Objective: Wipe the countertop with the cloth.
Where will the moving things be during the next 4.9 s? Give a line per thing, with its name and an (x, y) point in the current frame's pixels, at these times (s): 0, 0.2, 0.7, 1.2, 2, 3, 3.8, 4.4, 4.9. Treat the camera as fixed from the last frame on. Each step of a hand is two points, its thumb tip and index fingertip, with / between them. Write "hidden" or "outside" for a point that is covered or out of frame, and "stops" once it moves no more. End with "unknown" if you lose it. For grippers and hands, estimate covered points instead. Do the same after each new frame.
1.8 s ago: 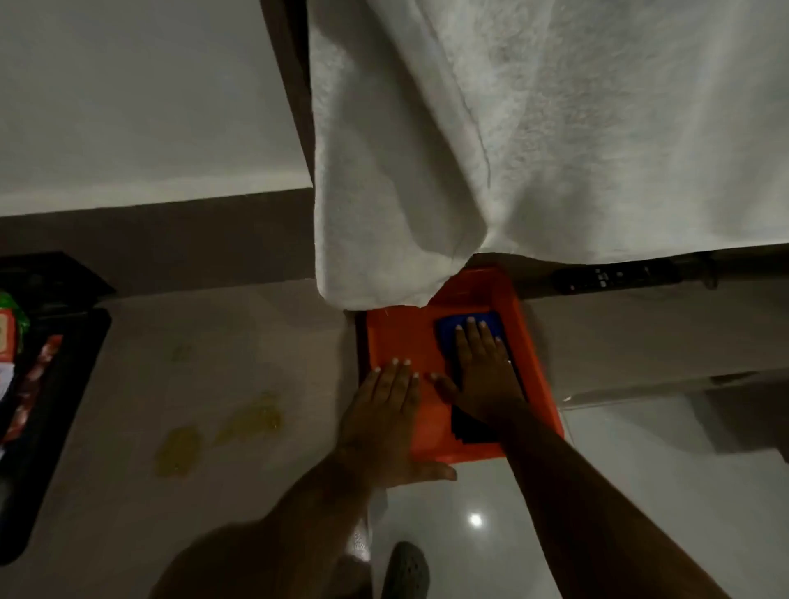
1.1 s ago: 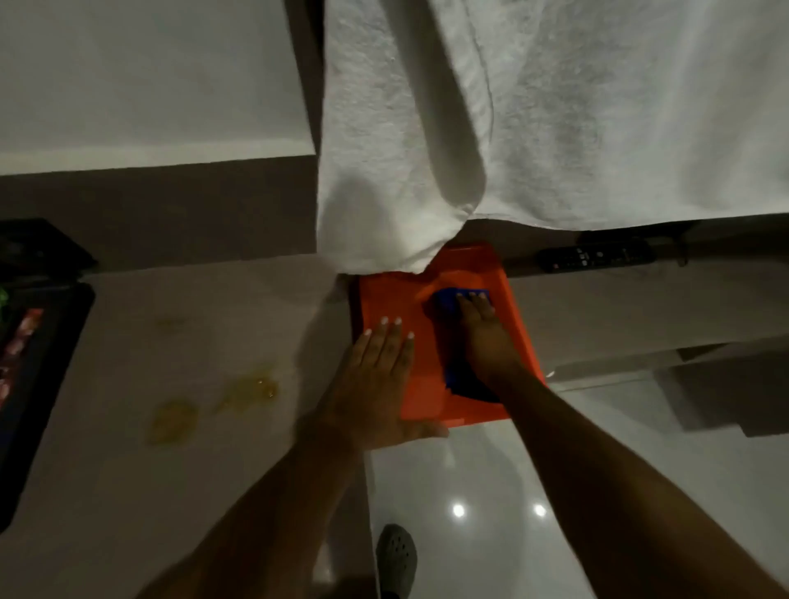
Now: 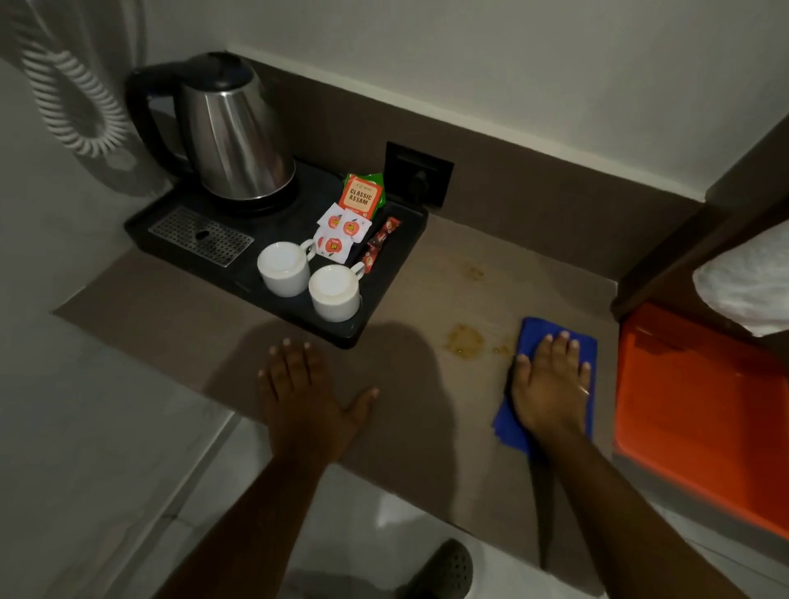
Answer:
blue cloth: (547, 384) (513, 415) (504, 376) (493, 350) (443, 405) (540, 409) (536, 408) (552, 400) (476, 317)
left hand: (373, 390)/(307, 352) (375, 388)/(306, 347) (358, 378)/(284, 331) (360, 377)/(287, 327) (344, 368)/(276, 321) (344, 369)/(276, 320) (345, 368)/(273, 315) (344, 367)/(273, 324) (345, 368)/(272, 325)
right hand: (524, 355)/(551, 336) (479, 392)/(499, 352) (478, 357)/(502, 325) (471, 332)/(491, 302) (412, 392)/(415, 349) (519, 384)/(540, 353) (512, 379)/(545, 356) (534, 379)/(554, 350) (453, 303)/(464, 274)

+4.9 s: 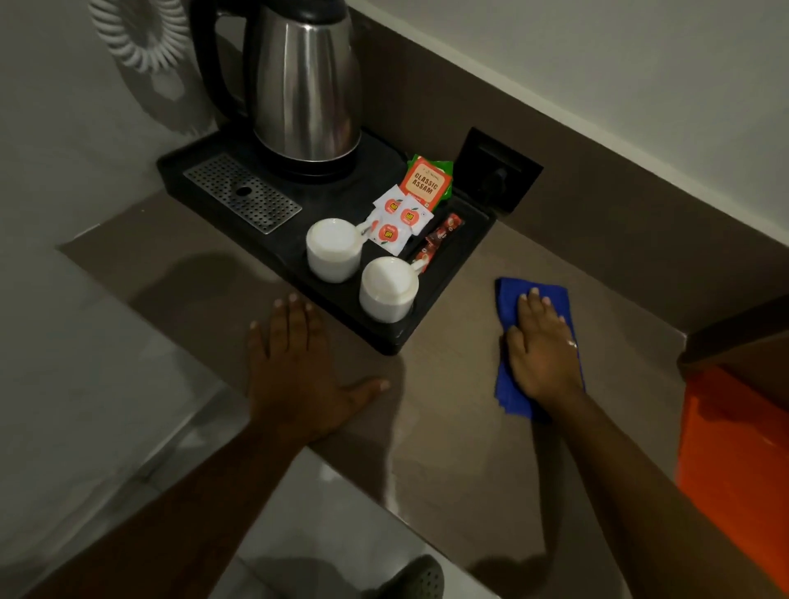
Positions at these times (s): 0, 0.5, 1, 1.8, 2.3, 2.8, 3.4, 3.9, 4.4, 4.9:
blue cloth: (536, 347) (514, 290) (532, 320) (489, 404) (583, 461) (527, 516) (505, 493) (562, 342) (501, 442) (642, 477)
left hand: (385, 380)/(306, 312) (385, 377)/(307, 312) (384, 378)/(307, 308) (403, 389)/(326, 307) (383, 384)/(308, 309) (380, 387)/(309, 316) (382, 380)/(308, 314) (379, 380)/(308, 313) (384, 384)/(310, 314) (521, 444)/(507, 362)
right hand: (512, 325)/(526, 295) (493, 270)/(510, 248) (514, 295)/(543, 280) (466, 370)/(501, 344) (565, 426)/(606, 413) (494, 488)/(518, 435) (477, 482)/(477, 429) (549, 316)/(585, 310) (475, 408)/(497, 371) (682, 450)/(675, 417)

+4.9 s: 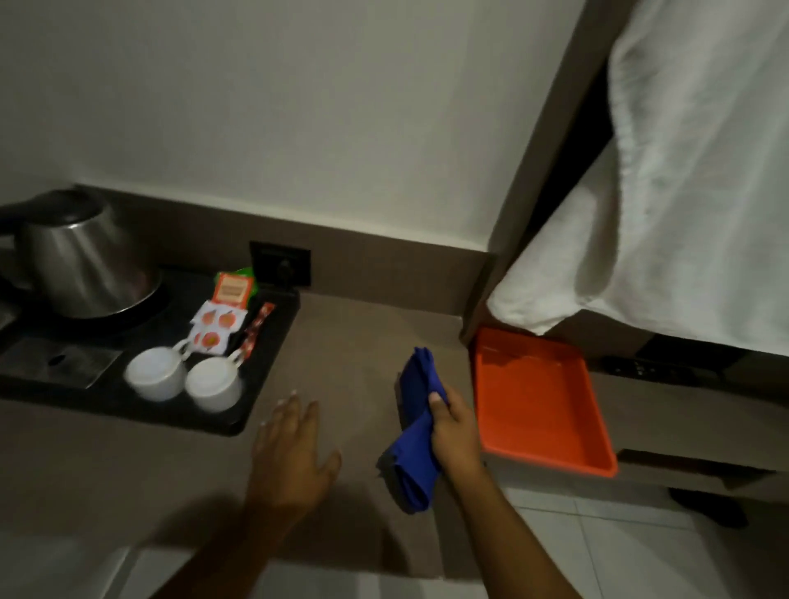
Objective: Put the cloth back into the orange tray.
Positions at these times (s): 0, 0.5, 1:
blue cloth: (419, 426) (542, 413) (544, 407)
left hand: (343, 448)/(316, 396) (514, 409)/(507, 368) (516, 413)/(497, 363)
right hand: (432, 396)/(425, 378) (523, 394)/(541, 377) (525, 396)/(550, 376)

